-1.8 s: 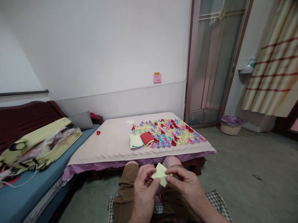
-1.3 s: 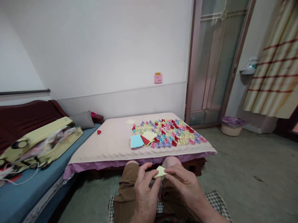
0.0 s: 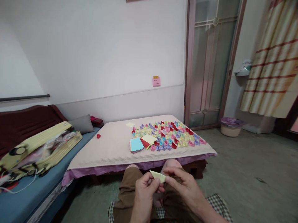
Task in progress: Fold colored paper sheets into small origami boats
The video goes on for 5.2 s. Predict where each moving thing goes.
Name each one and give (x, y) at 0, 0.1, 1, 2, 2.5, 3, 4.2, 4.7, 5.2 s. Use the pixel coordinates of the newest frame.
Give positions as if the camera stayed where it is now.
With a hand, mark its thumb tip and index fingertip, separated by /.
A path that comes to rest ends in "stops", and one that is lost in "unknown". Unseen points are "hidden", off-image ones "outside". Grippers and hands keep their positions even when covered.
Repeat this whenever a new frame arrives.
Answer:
pale yellow origami boat: (158, 177) (159, 177) (161, 178) (159, 178) (161, 180) (162, 180) (162, 183) (161, 181) (160, 179)
left hand: (161, 178)/(163, 180) (163, 180)/(164, 182) (161, 177)/(161, 188) (156, 180)/(160, 190) (159, 183)/(162, 194) (160, 182)/(163, 193) (160, 180)/(160, 180) (163, 186)/(163, 181) (156, 180)/(160, 180)
right hand: (166, 176)/(163, 173) (164, 176)/(160, 175) (165, 171)/(166, 180) (167, 181)/(167, 185) (168, 182)/(169, 184) (166, 186)/(169, 188) (167, 182)/(167, 184) (164, 180)/(161, 177) (164, 177)/(162, 176)

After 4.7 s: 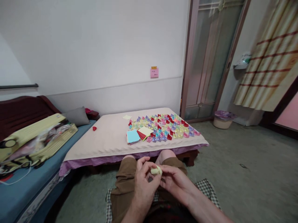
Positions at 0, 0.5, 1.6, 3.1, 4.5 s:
pale yellow origami boat: (156, 170) (156, 168) (155, 165) (155, 177) (158, 179)
left hand: (158, 175)/(158, 170) (151, 170)/(155, 169) (153, 169)/(157, 173) (155, 173)/(152, 165) (154, 170)/(157, 174)
right hand: (159, 169)/(157, 166) (160, 166)/(158, 166) (157, 170)/(156, 170) (157, 175)/(159, 177) (160, 169)/(162, 177)

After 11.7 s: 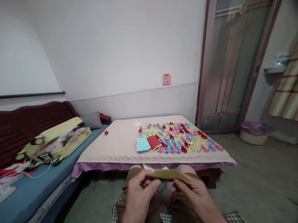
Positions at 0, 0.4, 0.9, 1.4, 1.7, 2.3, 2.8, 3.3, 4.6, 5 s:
pale yellow paper sheet: (165, 174) (164, 174) (164, 174) (163, 174) (166, 176) (167, 179) (165, 175) (165, 174) (170, 185) (173, 193)
left hand: (160, 180)/(158, 174) (158, 183)/(156, 180) (155, 180)/(148, 176) (160, 182)/(158, 177) (161, 186)/(162, 181) (160, 186)/(161, 181) (164, 188)/(164, 182) (170, 192)/(165, 182) (165, 185)/(163, 191) (168, 194)/(167, 198)
right hand: (173, 178)/(170, 185) (180, 185)/(184, 194) (180, 181)/(186, 191) (177, 195)/(168, 183) (176, 191)/(171, 188) (178, 193)/(171, 194) (172, 183)/(180, 190) (172, 181)/(181, 188) (179, 180)/(182, 156) (175, 192)/(169, 183)

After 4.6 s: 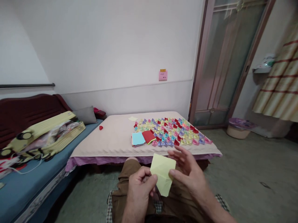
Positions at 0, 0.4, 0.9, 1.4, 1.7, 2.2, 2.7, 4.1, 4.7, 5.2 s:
pale yellow paper sheet: (162, 173) (165, 180) (160, 170) (158, 165) (157, 163) (159, 169) (158, 172) (162, 179) (163, 178) (164, 175)
left hand: (158, 174)/(156, 179) (161, 181)/(159, 185) (154, 177)/(158, 175) (158, 175)/(145, 158) (152, 170)/(140, 157) (163, 180)/(157, 167) (163, 182)/(161, 173) (154, 175)/(152, 167) (155, 175)/(152, 176) (151, 177)/(154, 181)
right hand: (171, 168)/(175, 147) (166, 180)/(161, 172) (168, 175)/(162, 174) (170, 181)/(161, 174) (167, 172)/(170, 156) (168, 169)/(168, 160) (171, 174)/(170, 173) (169, 176)/(166, 172) (169, 174)/(168, 173) (174, 176)/(173, 180)

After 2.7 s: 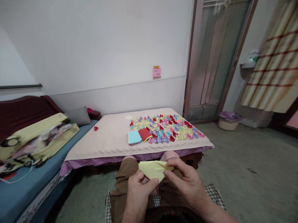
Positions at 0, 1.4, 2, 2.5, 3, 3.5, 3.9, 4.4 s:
pale yellow paper sheet: (154, 169) (157, 176) (158, 175) (160, 173) (158, 173) (158, 173) (155, 171) (155, 177)
left hand: (159, 179)/(157, 170) (149, 173)/(147, 165) (151, 172)/(148, 174) (147, 175)/(150, 179) (152, 176)/(153, 178) (153, 176)/(152, 172) (150, 173)/(150, 173) (154, 177)/(155, 182)
right hand: (166, 170)/(165, 169) (165, 172)/(162, 169) (164, 171)/(163, 170) (169, 173)/(168, 177) (168, 177)/(165, 179) (166, 171)/(165, 169) (169, 168)/(166, 172) (162, 175)/(162, 181)

